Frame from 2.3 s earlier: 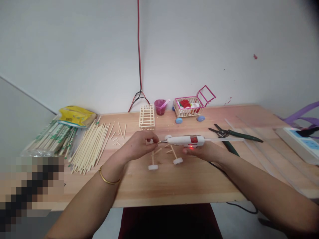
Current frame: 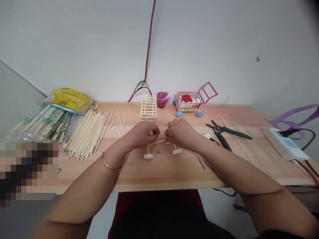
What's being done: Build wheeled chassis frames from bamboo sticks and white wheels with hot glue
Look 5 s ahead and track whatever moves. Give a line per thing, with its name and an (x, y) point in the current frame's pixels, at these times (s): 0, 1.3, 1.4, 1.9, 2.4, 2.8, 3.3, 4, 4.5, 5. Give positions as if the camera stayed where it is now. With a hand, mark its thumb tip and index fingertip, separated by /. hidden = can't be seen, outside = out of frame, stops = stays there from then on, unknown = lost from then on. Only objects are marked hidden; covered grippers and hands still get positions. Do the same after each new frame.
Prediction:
white hot glue gun: (207, 136) hidden hidden hidden hidden hidden hidden (189, 133) (190, 135) (199, 144)
left hand: (156, 136)/(159, 137) (159, 136)/(161, 139) (159, 136)/(161, 139) (161, 137)/(161, 140) (161, 137)/(161, 141) (159, 137)/(161, 140) (160, 137)/(160, 140) (160, 135)/(161, 137) (158, 144)/(160, 143) (159, 144)/(160, 146)
right hand: (167, 137)/(169, 137) (172, 136)/(168, 137) (172, 136)/(168, 138) (171, 137)/(168, 139) (171, 137)/(168, 140) (170, 138)/(167, 139) (170, 138)/(167, 139) (197, 136)/(190, 130) (198, 141)/(192, 133) (195, 155)/(194, 154)

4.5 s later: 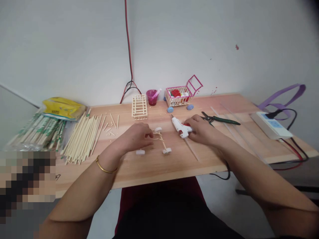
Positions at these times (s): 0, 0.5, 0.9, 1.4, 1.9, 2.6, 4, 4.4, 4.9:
white hot glue gun: (181, 128) (188, 135) (183, 136) (182, 136) (182, 135) (181, 136) (187, 121) (179, 127) (184, 127)
right hand: (188, 133)/(183, 126) (184, 146)/(185, 145) (180, 145)/(180, 144) (179, 145)/(180, 143) (179, 145)/(180, 144) (178, 145)/(179, 143) (186, 129)/(188, 122) (183, 131)/(180, 129) (164, 140)/(163, 141)

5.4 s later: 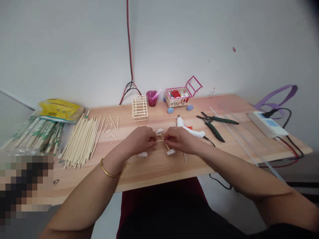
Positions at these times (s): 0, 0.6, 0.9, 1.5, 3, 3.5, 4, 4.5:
left hand: (155, 142)/(155, 144) (155, 142)/(154, 144) (155, 142)/(155, 144) (157, 142)/(155, 144) (156, 135)/(155, 138) (155, 133)/(156, 135) (153, 125)/(152, 128) (156, 128)/(153, 130)
right hand: (168, 142)/(167, 143) (167, 142)/(166, 143) (166, 141)/(166, 143) (166, 140)/(165, 140) (162, 135)/(161, 136) (164, 133)/(163, 133) (191, 134)/(185, 125) unknown

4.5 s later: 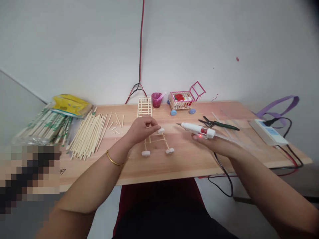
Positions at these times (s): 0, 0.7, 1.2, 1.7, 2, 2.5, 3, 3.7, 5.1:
white hot glue gun: (186, 133) (187, 140) (184, 139) (185, 139) (184, 138) (184, 138) (184, 138) (184, 141) (180, 131)
left hand: (159, 127)/(156, 130) (156, 137)/(156, 136) (157, 140)/(156, 139) (157, 142)/(157, 141) (157, 142)/(157, 140) (157, 142)/(157, 142) (157, 142)/(157, 143) (157, 142)/(156, 142) (158, 135)/(157, 135)

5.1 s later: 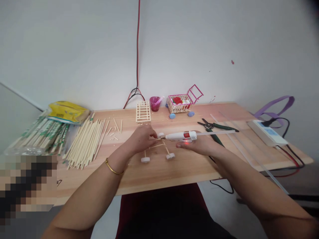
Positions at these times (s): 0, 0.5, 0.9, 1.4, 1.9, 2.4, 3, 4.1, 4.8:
white hot glue gun: (180, 136) (181, 138) (191, 131) (195, 126) (198, 129) stops
left hand: (158, 139)/(157, 139) (157, 140)/(156, 142) (158, 140)/(156, 142) (153, 133)/(154, 134) (151, 136)/(151, 136) (156, 141)/(156, 136) (158, 139)/(158, 140) (159, 143)/(159, 144) (159, 144)/(158, 148)
right hand: (176, 146)/(179, 144) (177, 147)/(181, 147) (186, 139)/(188, 137) (196, 135)/(199, 129) (179, 133)/(179, 135) (171, 139)/(168, 139) (166, 140)/(164, 140) (171, 146)/(167, 145) (169, 146)/(167, 147)

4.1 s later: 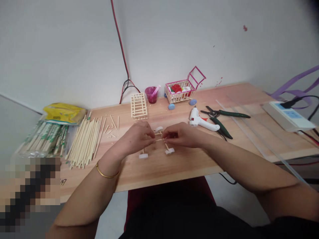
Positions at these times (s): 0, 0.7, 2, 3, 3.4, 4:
left hand: (155, 139)/(155, 140) (156, 140)/(155, 144) (140, 114)/(134, 125) (153, 125)/(154, 122) (159, 132)/(161, 131) (152, 129)/(153, 132)
right hand: (168, 141)/(164, 140) (167, 140)/(164, 142) (165, 126)/(174, 130) (175, 116)/(174, 122) (176, 120)/(174, 128) (180, 124)/(172, 131)

